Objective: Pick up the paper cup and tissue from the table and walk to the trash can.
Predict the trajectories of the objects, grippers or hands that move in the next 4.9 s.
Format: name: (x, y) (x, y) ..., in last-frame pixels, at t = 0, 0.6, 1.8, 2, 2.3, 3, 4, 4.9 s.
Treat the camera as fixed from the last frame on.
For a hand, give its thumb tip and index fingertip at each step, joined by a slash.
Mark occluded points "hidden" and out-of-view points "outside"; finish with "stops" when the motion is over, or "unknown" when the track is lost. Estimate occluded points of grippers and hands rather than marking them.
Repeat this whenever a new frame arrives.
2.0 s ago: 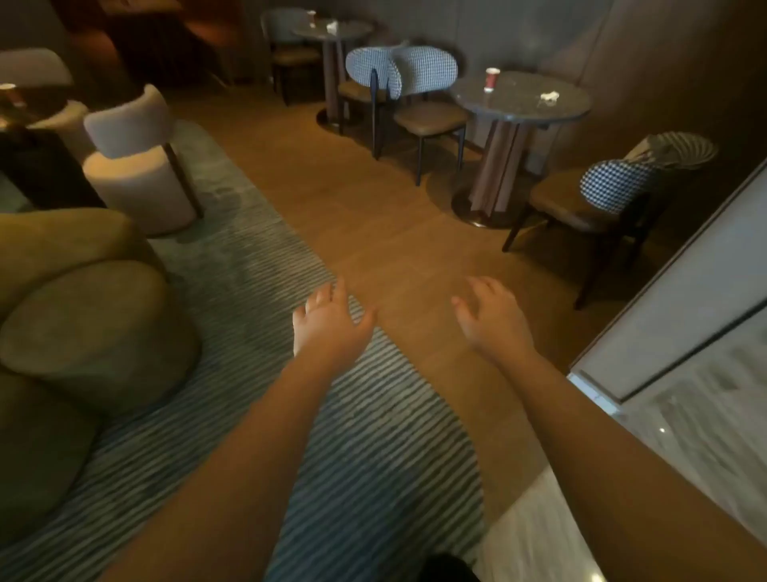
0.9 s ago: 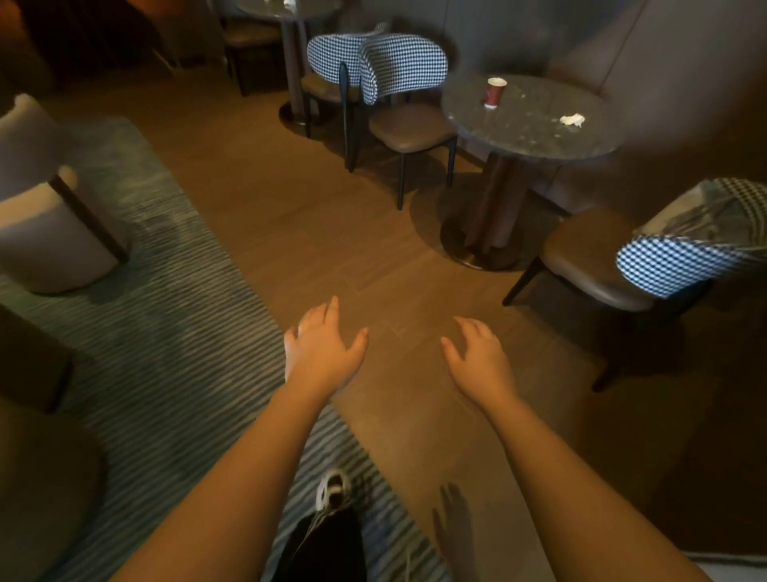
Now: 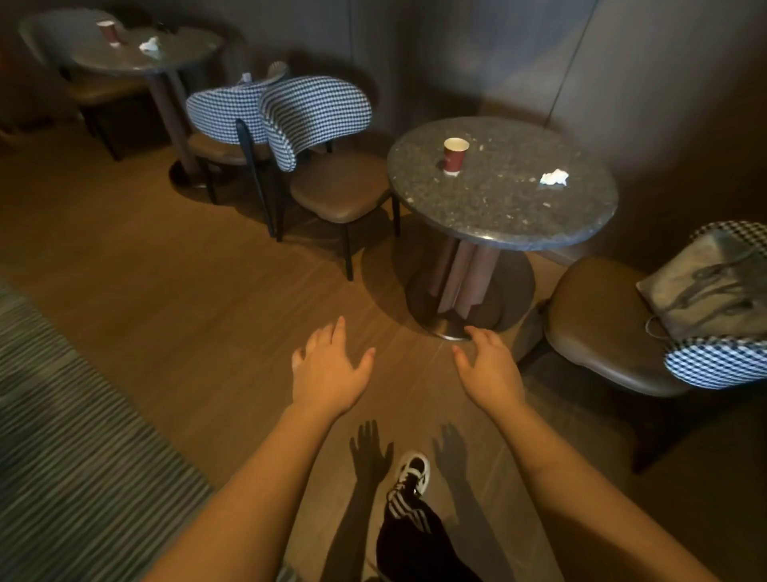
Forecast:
red paper cup: (454, 155) (454, 155) (470, 150) (480, 147) (489, 147) (504, 142) (550, 250) outside
crumpled white tissue: (554, 178) (554, 178) (554, 178) (554, 178) (548, 180) (543, 175) (522, 300) outside
left hand: (370, 343)/(339, 311) (445, 182)/(427, 163) (478, 153)/(470, 135) (488, 149)/(479, 131) (496, 151)/(489, 132) (507, 147)/(505, 126) (533, 250)/(572, 239) (546, 568)/outside
right hand: (455, 344)/(467, 326) (490, 205)/(499, 201) (533, 166)/(552, 161) (538, 167)/(562, 161) (546, 174)/(555, 173) (542, 169)/(546, 173) (520, 290)/(524, 298) outside

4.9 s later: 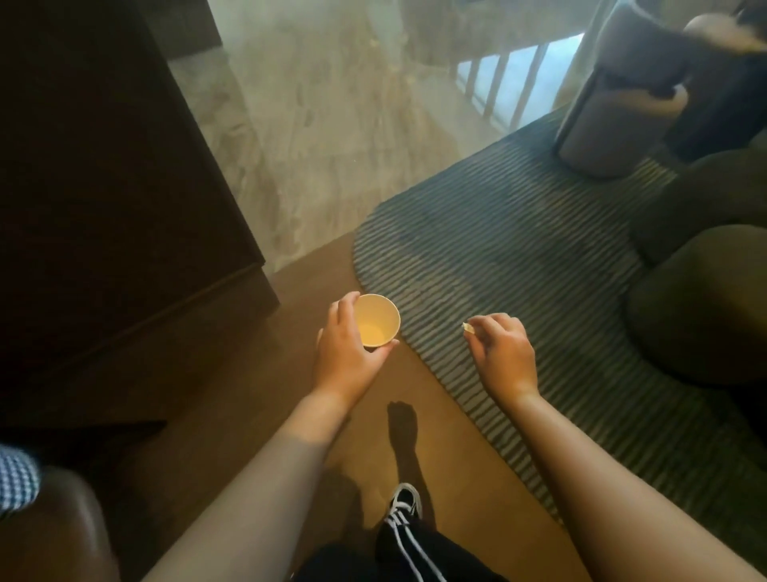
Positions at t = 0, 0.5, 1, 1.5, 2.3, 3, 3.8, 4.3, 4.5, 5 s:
red paper cup: (375, 320) (402, 190) (389, 81) (433, 39) outside outside outside outside outside outside
crumpled white tissue: (469, 328) (467, 227) (443, 132) (476, 87) (516, 12) outside outside outside outside (705, 10)
left hand: (400, 340)/(358, 292) (417, 217)/(388, 183) (400, 111)/(381, 87) (439, 67)/(427, 49) outside outside outside outside outside outside
right hand: (467, 332)/(469, 326) (465, 223)/(466, 221) (441, 124)/(442, 125) (475, 79)/(477, 81) (514, 3)/(516, 5) outside outside outside outside (711, 1)/(710, 7)

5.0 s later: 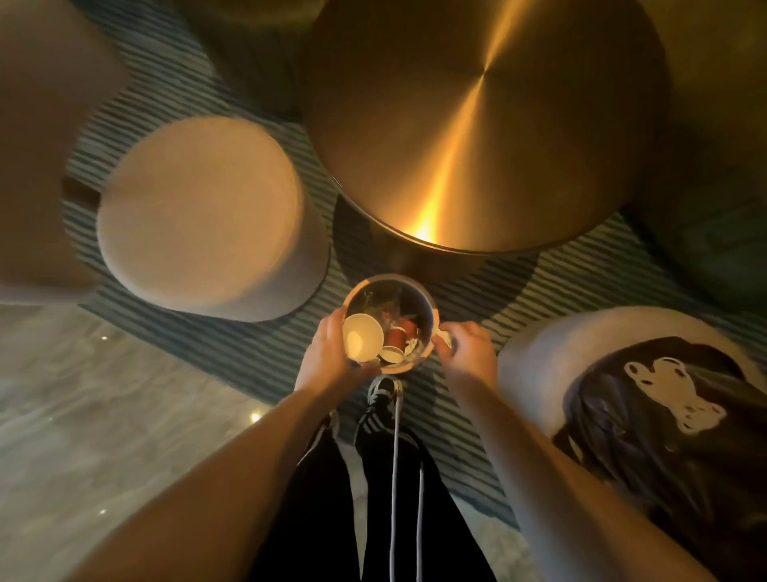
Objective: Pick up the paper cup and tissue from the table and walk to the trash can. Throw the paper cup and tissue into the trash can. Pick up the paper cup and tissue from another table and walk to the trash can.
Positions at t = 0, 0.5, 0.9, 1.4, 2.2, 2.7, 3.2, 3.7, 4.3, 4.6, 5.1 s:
red paper cup: (362, 337) (375, 335) (386, 334) hidden hidden hidden hidden hidden hidden hidden hidden
crumpled white tissue: (443, 337) (395, 326) (395, 326) hidden hidden hidden hidden hidden hidden hidden hidden
left hand: (389, 369)/(349, 308) (352, 342)/(308, 286) (342, 323)/(322, 253) (529, 530)/(549, 440) outside outside outside outside outside outside outside
right hand: (436, 334)/(439, 327) (420, 329)/(440, 305) (430, 343)/(459, 317) outside/(612, 576) outside outside outside outside outside outside outside

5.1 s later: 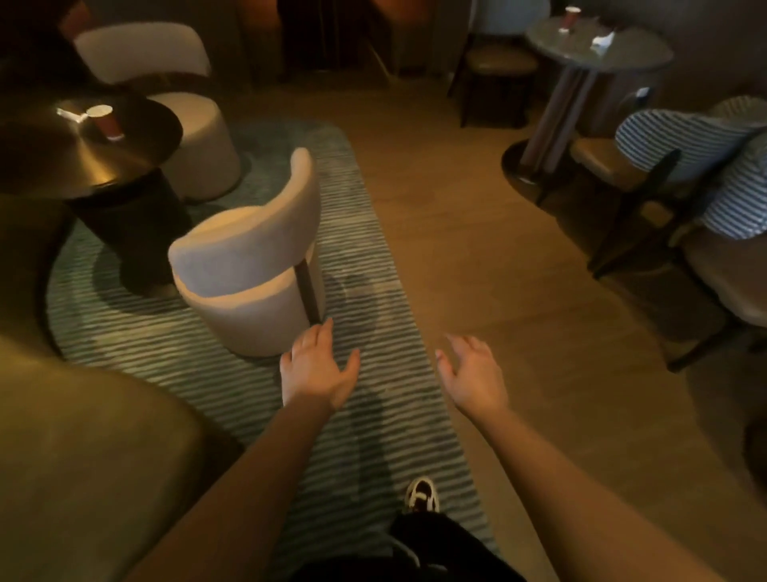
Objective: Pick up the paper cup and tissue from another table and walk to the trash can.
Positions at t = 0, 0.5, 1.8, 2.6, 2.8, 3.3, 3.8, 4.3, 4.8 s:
red paper cup: (105, 122) (105, 122) (105, 122) (105, 122) (105, 122) (102, 120) (114, 113) (148, 92) (249, 69)
crumpled white tissue: (71, 115) (71, 115) (71, 115) (71, 115) (71, 115) (78, 116) (86, 123) (112, 105) (204, 91)
left hand: (355, 345)/(328, 314) (359, 182)/(337, 171) (220, 66)/(197, 69) (115, 87)/(85, 93) (112, 93)/(82, 106) (99, 106)/(86, 117) (105, 98)/(101, 111) (136, 80)/(144, 82) (231, 59)/(254, 57)
right hand: (441, 352)/(444, 337) (420, 186)/(421, 183) (242, 50)/(239, 54) (118, 66)/(112, 69) (105, 76)/(99, 80) (87, 105)/(70, 108) (82, 112)/(80, 118) (111, 92)/(111, 98) (205, 78)/(205, 85)

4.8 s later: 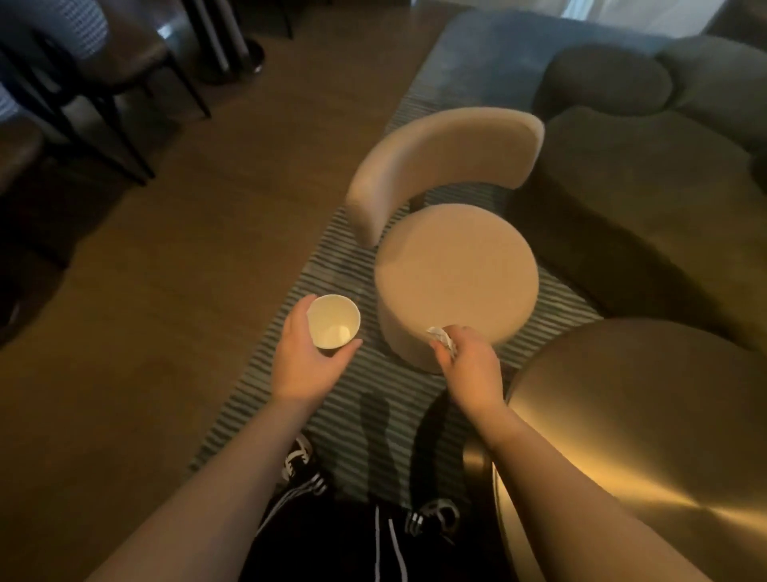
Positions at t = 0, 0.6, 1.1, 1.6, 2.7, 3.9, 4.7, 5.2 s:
red paper cup: (333, 323) (120, 270) (77, 222) (89, 115) outside outside outside outside
crumpled white tissue: (442, 338) (226, 266) (186, 212) (174, 129) (233, 16) outside outside outside
left hand: (360, 337)/(315, 294) (133, 278)/(89, 245) (85, 224)/(44, 200) (95, 117)/(66, 92) outside outside outside outside
right hand: (434, 339)/(437, 338) (210, 265)/(216, 265) (168, 211)/(177, 212) (163, 126)/(167, 128) (224, 8)/(227, 13) outside outside outside

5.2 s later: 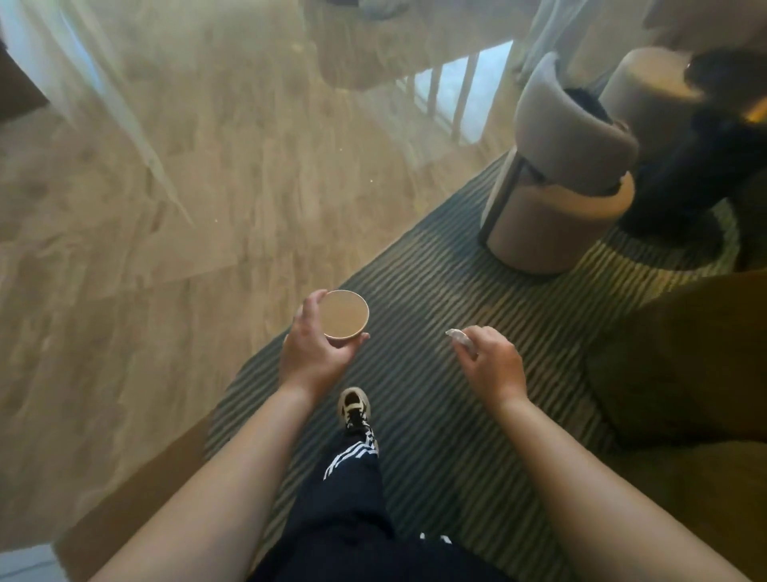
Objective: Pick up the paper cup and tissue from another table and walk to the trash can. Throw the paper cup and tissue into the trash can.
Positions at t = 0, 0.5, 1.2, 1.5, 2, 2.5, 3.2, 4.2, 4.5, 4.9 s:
red paper cup: (342, 316) (365, 119) (453, 9) outside outside (618, 5) (632, 67) hidden hidden hidden
crumpled white tissue: (460, 340) (446, 144) (500, 25) (530, 10) outside (623, 29) (634, 75) hidden hidden hidden
left hand: (366, 334)/(327, 293) (379, 133)/(359, 103) (461, 16)/outside (494, 0)/outside outside (613, 10)/(624, 1) (628, 69)/(638, 67) (678, 1)/(693, 7) outside/(679, 9) outside/(623, 3)
right hand: (453, 339)/(457, 348) (442, 142)/(444, 152) (497, 23)/(498, 31) (526, 8)/(527, 15) outside (622, 27)/(621, 31) (633, 72)/(631, 76) (662, 16)/(668, 27) (631, 9)/(631, 20) outside/(556, 5)

